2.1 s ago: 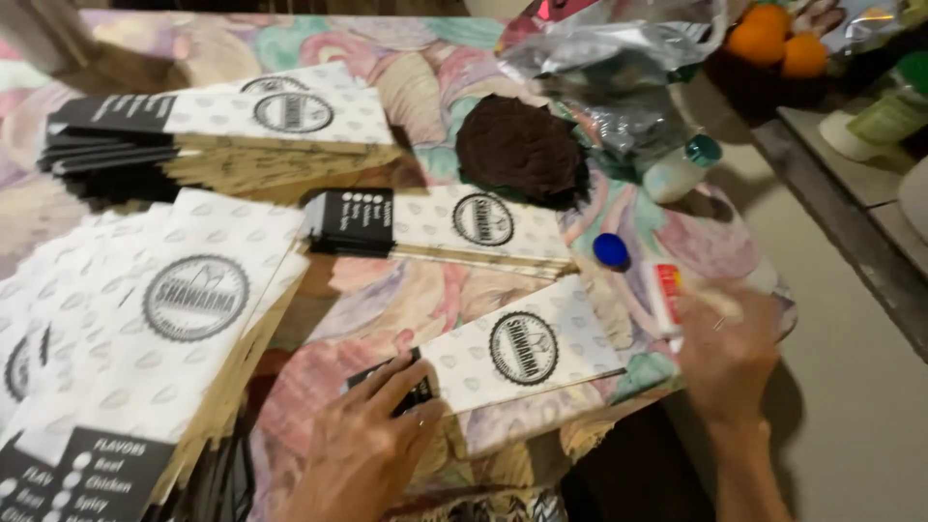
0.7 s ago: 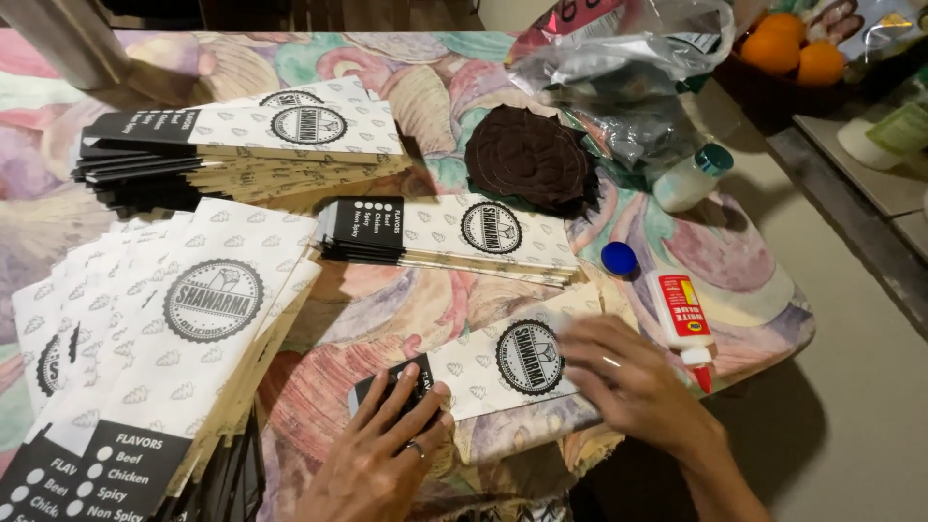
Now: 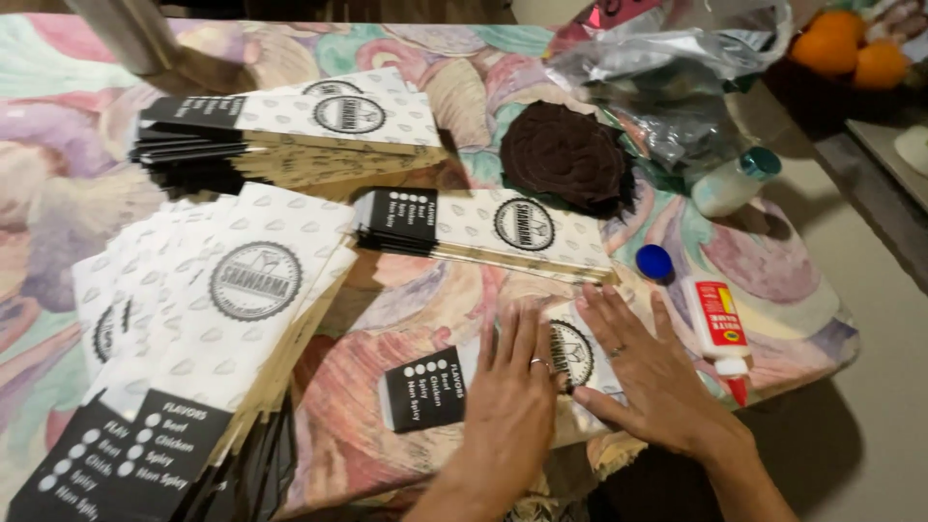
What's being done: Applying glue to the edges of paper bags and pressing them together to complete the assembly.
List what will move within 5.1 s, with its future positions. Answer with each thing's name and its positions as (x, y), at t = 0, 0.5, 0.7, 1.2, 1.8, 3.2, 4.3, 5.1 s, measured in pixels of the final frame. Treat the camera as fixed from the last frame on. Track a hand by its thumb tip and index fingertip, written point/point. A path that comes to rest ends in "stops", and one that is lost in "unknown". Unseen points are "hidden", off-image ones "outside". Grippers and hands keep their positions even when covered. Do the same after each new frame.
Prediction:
white glue bottle with red nozzle: (719, 326) (719, 326) (719, 326) (719, 326) (719, 326) (737, 333) (713, 392) (558, 395)
shawarma paper bag: (515, 370) (513, 367) (517, 363) (512, 364) (502, 251) stops
shawarma paper bag: (232, 322) (232, 322) (232, 322) (232, 322) (268, 320) (528, 364) (535, 362) (549, 348)
left hand: (558, 385)/(548, 328) (458, 414)/(415, 357) (492, 430)/(449, 353) (517, 476)/(466, 366) (177, 443)/(219, 376) (476, 425)/(478, 393) (456, 362)/(451, 366) (430, 375)/(448, 381)
right hand: (574, 389)/(576, 301) (572, 391)/(576, 296) (578, 385)/(592, 292) (626, 451)/(648, 349) (557, 283)/(541, 250) (741, 362)/(756, 329) (694, 407)/(721, 375) (577, 407)/(589, 393)

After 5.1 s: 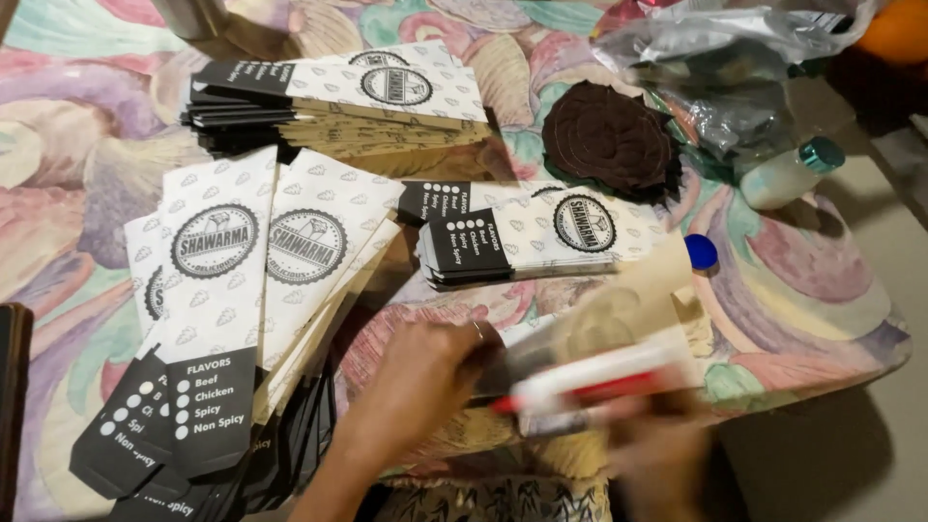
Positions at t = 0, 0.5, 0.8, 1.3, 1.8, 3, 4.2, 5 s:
white glue bottle with red nozzle: (597, 383) (774, 310) (780, 323) stops
shawarma paper bag: (587, 336) (565, 351) (565, 350) (566, 351) (561, 353) (562, 352) (618, 355) (563, 352)
shawarma paper bag: (297, 278) (297, 278) (297, 278) (297, 278) (297, 278) (297, 278) (297, 278) (280, 261)
left hand: (467, 356)/(484, 362) (505, 411)/(511, 399) (509, 421)/(515, 399) (514, 417)/(520, 398) (509, 444)/(525, 392) (517, 437)/(508, 395) (445, 407)/(425, 341) (208, 303)/(162, 262)
right hand: (614, 397)/(627, 384) (745, 357)/(750, 340) (677, 395)/(678, 377) (677, 392)/(679, 378) (608, 392)/(602, 373) (605, 376)/(601, 293) (708, 374)/(698, 296) (656, 373)/(614, 355)

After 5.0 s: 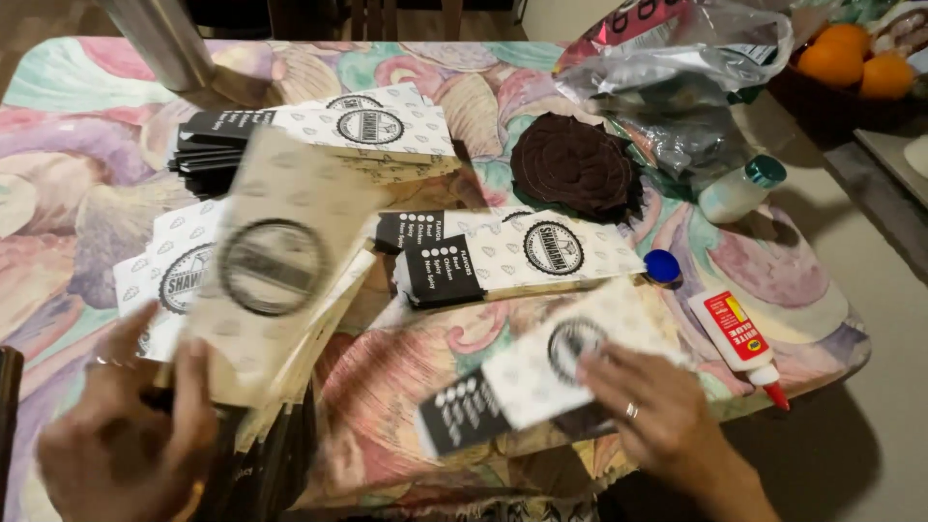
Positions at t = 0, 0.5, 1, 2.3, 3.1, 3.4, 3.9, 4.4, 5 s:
white glue bottle with red nozzle: (737, 335) (737, 335) (760, 344) (761, 385) (514, 419) (732, 342) (726, 335) stops
shawarma paper bag: (539, 371) (520, 260) stops
shawarma paper bag: (261, 297) (545, 384) (539, 371) (552, 364) (566, 349) (544, 367) (540, 369) (540, 371) (535, 376)
left hand: (189, 342)/(146, 304) (524, 457)/(511, 428) (481, 434)/(499, 405) (475, 357)/(473, 363) (451, 372)/(477, 370) (499, 418)/(491, 421) (499, 436)/(499, 415) (504, 433)/(505, 411) (509, 466)/(507, 418)
right hand: (626, 388)/(583, 372) (653, 411)/(652, 382) (770, 368)/(779, 352) (753, 395)/(786, 377) (502, 444)/(513, 413) (740, 343)/(762, 346) (646, 405)/(635, 381) (638, 404)/(636, 389) (601, 381)/(591, 359)

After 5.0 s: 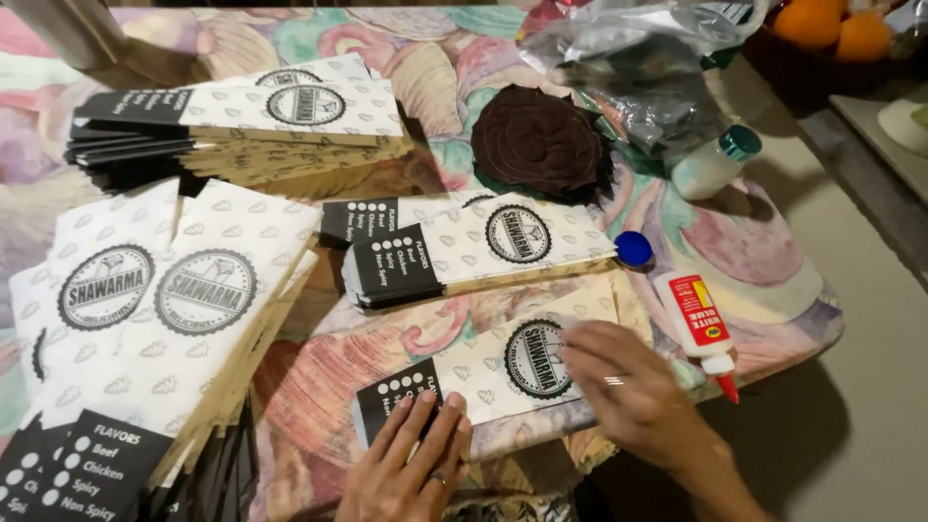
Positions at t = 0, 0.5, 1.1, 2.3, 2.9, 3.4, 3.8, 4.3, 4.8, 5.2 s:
white glue bottle with red nozzle: (699, 320) (699, 320) (699, 320) (699, 320) (711, 330) (760, 361) (721, 356) (651, 378) (470, 412) (689, 307)
shawarma paper bag: (500, 373) (498, 374) (502, 371) (513, 370) (484, 246) stops
shawarma paper bag: (177, 336) (177, 336) (177, 336) (196, 311) (529, 366) (517, 360) (530, 360) (520, 352) (529, 344) (509, 364)
left hand: (475, 471)/(470, 420) (427, 463)/(422, 450) (463, 421)/(486, 368) (152, 349)/(87, 312) (482, 440)/(479, 398) (459, 414)/(461, 390) (437, 369)/(433, 370) (443, 356)/(433, 373) (435, 366)/(438, 368) (468, 428)/(469, 418)
right hand: (569, 376)/(558, 354) (546, 400)/(541, 305) (548, 398)/(538, 308) (578, 387)/(554, 352) (707, 342)/(719, 313) (763, 383)/(794, 349) (719, 371)/(745, 347) (647, 389)/(684, 376) (481, 433)/(491, 408) (698, 295)/(727, 278)

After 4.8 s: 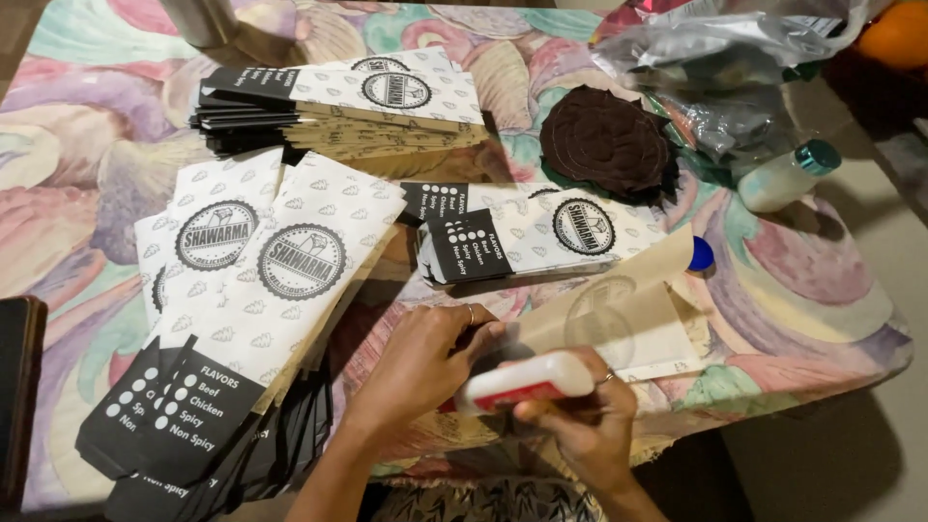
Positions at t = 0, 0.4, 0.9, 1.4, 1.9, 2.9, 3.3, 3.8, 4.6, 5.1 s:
white glue bottle with red nozzle: (525, 384) (745, 311) stops
shawarma paper bag: (587, 326) (566, 344) (563, 341) (565, 342) (560, 344) (564, 345) (565, 346) (562, 343) (539, 362) (542, 363)
left hand: (494, 339)/(494, 343) (521, 400)/(523, 391) (516, 397)/(516, 380) (517, 402)/(518, 381) (507, 421)/(511, 383) (510, 384)/(465, 331) (509, 382)/(467, 331) (498, 395)/(512, 351) (541, 411)/(534, 407) (531, 407)/(533, 402)
right hand: (533, 406)/(544, 384) (755, 301)/(787, 286) (659, 388)/(653, 367) (653, 376)/(657, 365) (637, 373)/(633, 299) (636, 376)/(650, 275) (619, 378)/(625, 276) (673, 416)/(664, 354) (643, 408)/(633, 389) (640, 408)/(643, 392)

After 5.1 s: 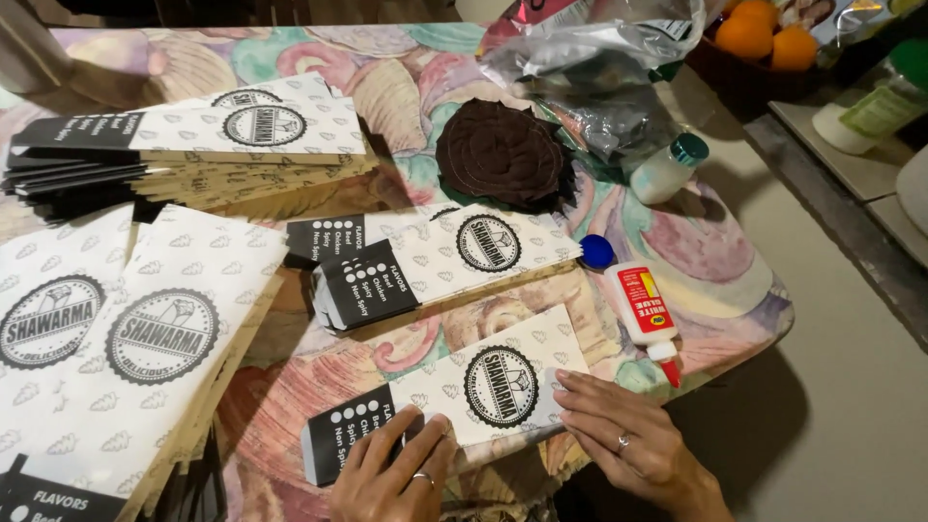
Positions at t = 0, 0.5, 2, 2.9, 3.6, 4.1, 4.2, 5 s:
shawarma paper bag: (461, 399) (463, 401) (450, 261) stops
shawarma paper bag: (133, 377) (133, 377) (468, 381) (463, 379) (463, 379) (459, 381) stops
left hand: (455, 449)/(457, 443) (460, 452)/(456, 443) (429, 464)/(424, 438) (417, 449)/(410, 435) (436, 466)/(413, 474) (418, 454)/(428, 436) (414, 451)/(422, 443) (384, 437)/(332, 400)
right hand: (559, 432)/(559, 416) (561, 433)/(557, 413) (587, 400)/(568, 378) (572, 405)/(569, 391) (572, 402)/(574, 393) (515, 412)/(493, 359) (516, 413)/(491, 342) (520, 409)/(496, 315)

